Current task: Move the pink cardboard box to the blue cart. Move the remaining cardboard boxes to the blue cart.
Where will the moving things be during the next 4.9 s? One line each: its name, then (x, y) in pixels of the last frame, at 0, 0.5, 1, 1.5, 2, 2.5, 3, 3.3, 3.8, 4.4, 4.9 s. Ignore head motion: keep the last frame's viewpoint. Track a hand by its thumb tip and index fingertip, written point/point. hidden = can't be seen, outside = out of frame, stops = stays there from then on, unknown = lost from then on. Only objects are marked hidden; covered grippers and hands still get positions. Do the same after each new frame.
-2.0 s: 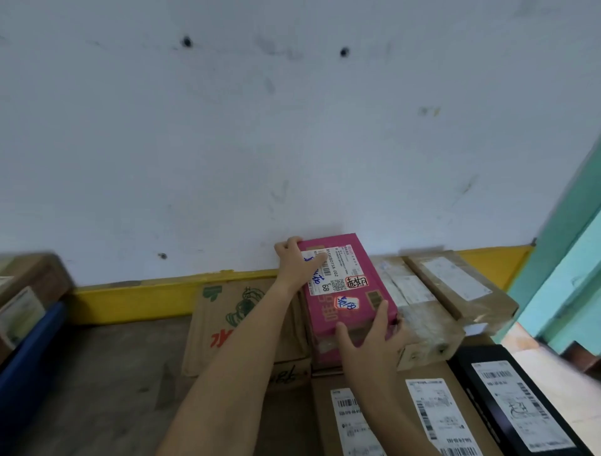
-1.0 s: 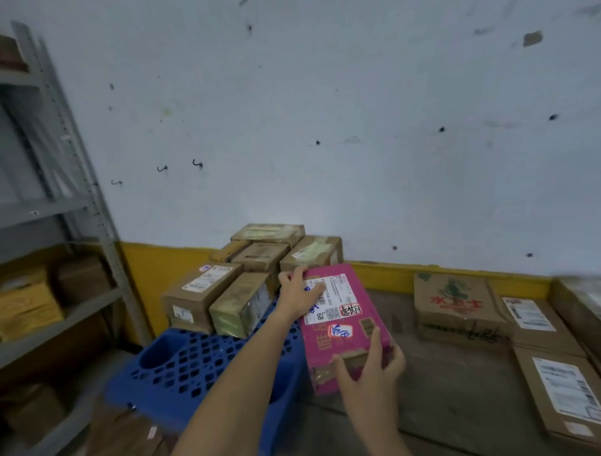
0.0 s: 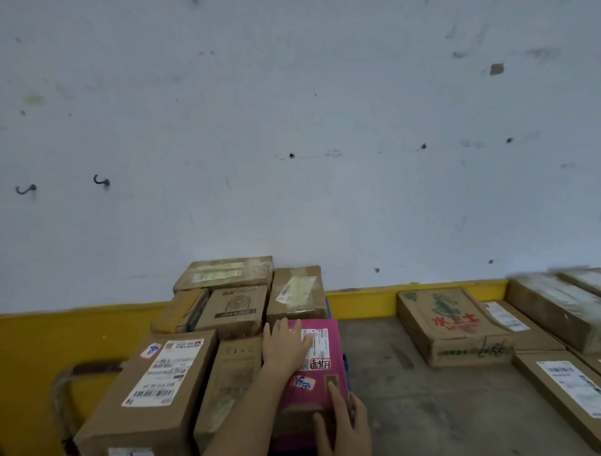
pink cardboard box: (308, 374) (309, 369) (306, 368) (306, 360) stops
worn brown box wrapped in clear tape: (559, 307) (559, 307) (559, 307) (559, 307) (559, 307) (559, 307) (573, 308) (574, 311) outside (576, 417) outside
left hand: (308, 329)/(296, 313) (306, 324)/(295, 309) (333, 308)/(321, 301) (535, 294)/(504, 282) outside/(587, 285) (550, 290)/(531, 282) (536, 285)/(519, 276) (538, 288)/(520, 279) (566, 273)/(535, 261) (491, 356)/(441, 318) outside
right hand: (312, 401)/(348, 368) (314, 396)/(329, 356) (365, 367)/(368, 333) outside outside outside outside outside outside outside outside

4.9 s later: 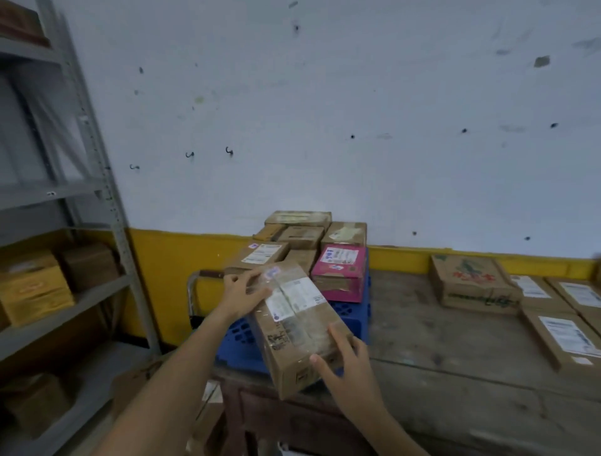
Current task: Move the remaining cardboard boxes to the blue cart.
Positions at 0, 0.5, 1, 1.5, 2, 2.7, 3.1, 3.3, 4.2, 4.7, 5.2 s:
worn brown box wrapped in clear tape: (296, 324) (247, 317) (249, 307) (250, 306) (241, 302) stops
left hand: (270, 288)/(261, 272) (219, 297)/(205, 289) (229, 288)/(208, 282) (230, 278)/(217, 271) (274, 254)/(264, 248) (534, 286)/(506, 274) outside outside outside/(600, 253) outside outside
right hand: (311, 349)/(330, 318) (280, 311)/(282, 293) (286, 296)/(286, 281) (286, 289)/(292, 277) (307, 284)/(323, 269) outside outside outside outside outside outside

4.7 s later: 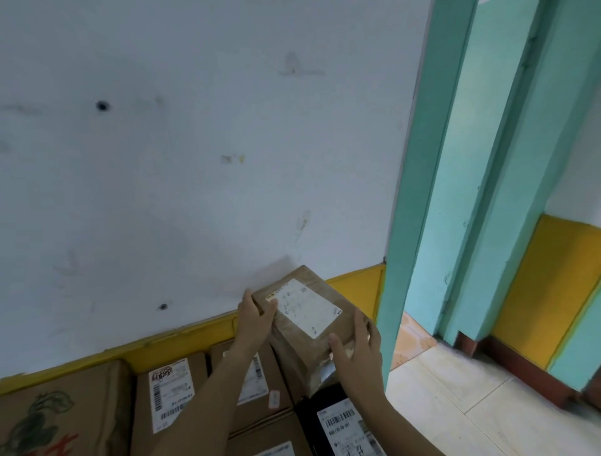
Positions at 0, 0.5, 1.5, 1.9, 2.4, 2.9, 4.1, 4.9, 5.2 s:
thick brown box with white label: (308, 322) (365, 402) hidden hidden hidden hidden hidden hidden hidden
brown box with red and green Seaways logo: (61, 416) (61, 416) (61, 416) (61, 416) (61, 416) (61, 416) (61, 416) (61, 416) outside
left hand: (274, 296)/(249, 286) (301, 363)/(255, 332) unknown
right hand: (331, 332)/(355, 304) (422, 417)/(446, 357) unknown

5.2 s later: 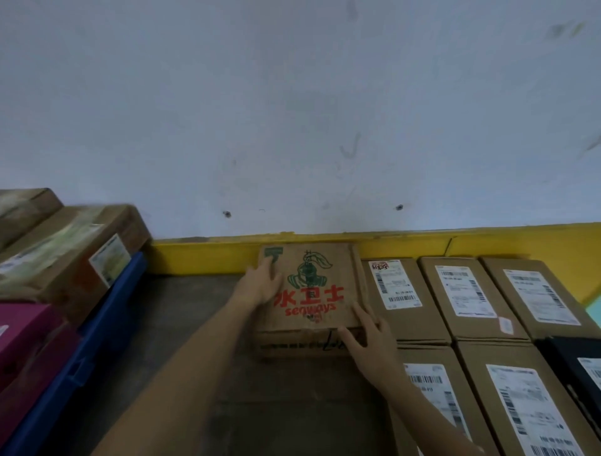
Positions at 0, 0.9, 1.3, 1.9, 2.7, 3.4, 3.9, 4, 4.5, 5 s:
brown box with red and green Seaways logo: (310, 296) (279, 288) (125, 248) outside outside outside outside stops
left hand: (281, 270)/(271, 255) (239, 259)/(225, 235) (18, 225)/(6, 189) outside outside outside outside outside (311, 362)/(303, 303) (391, 382)/(376, 342)
right hand: (338, 325)/(354, 298) (306, 334)/(328, 294) (128, 328)/(180, 255) outside outside outside outside outside outside outside

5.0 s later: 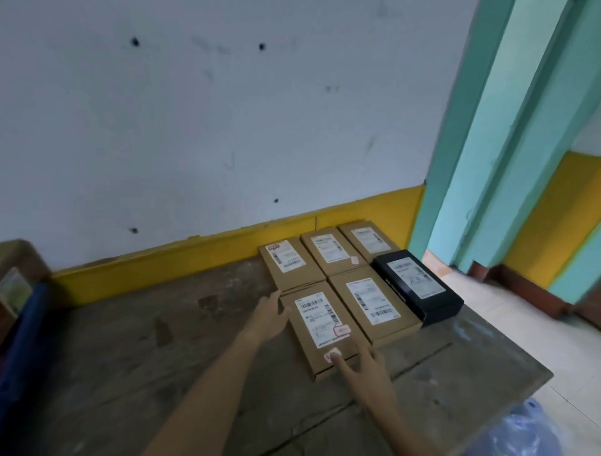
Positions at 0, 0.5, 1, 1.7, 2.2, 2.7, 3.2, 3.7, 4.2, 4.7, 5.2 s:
flat brown box with label and two red-edged stickers: (322, 322) (322, 325) (320, 332) (265, 311) (3, 272) outside outside outside outside outside outside
left hand: (289, 305)/(277, 289) (295, 309)/(287, 291) (297, 310)/(284, 296) (234, 279)/(207, 251) outside outside outside outside outside (224, 260)/(217, 249) (338, 286)/(331, 271)
right hand: (330, 349)/(352, 329) (329, 351)/(357, 333) (325, 366)/(351, 340) (271, 374)/(310, 321) outside/(59, 274) outside outside outside (33, 299)/(57, 265) (279, 285)/(285, 263) (399, 321)/(410, 307)

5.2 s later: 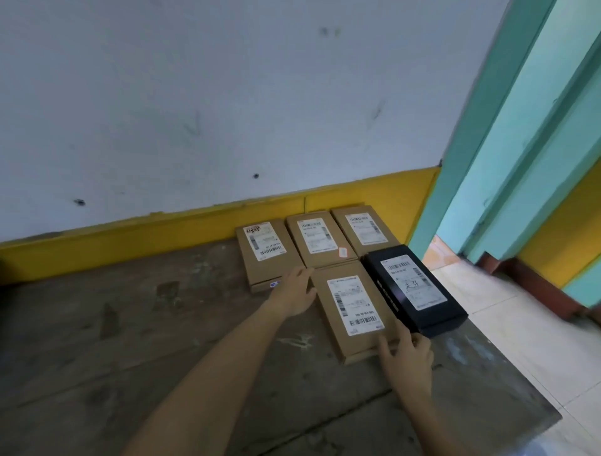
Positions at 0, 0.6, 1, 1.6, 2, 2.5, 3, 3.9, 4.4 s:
flat brown box with barcode label: (355, 307) (359, 312) (351, 327) (258, 280) (6, 284) outside outside outside hidden
left hand: (314, 285)/(310, 265) (324, 291)/(313, 268) (324, 307)/(313, 285) (224, 258)/(208, 237) outside outside outside outside (224, 259)/(220, 248)
right hand: (381, 336)/(398, 319) (381, 349)/(403, 332) (374, 360)/(396, 339) (279, 315)/(302, 287) (8, 340)/(69, 284) outside outside (82, 309)/(113, 274) (268, 276)/(277, 261)

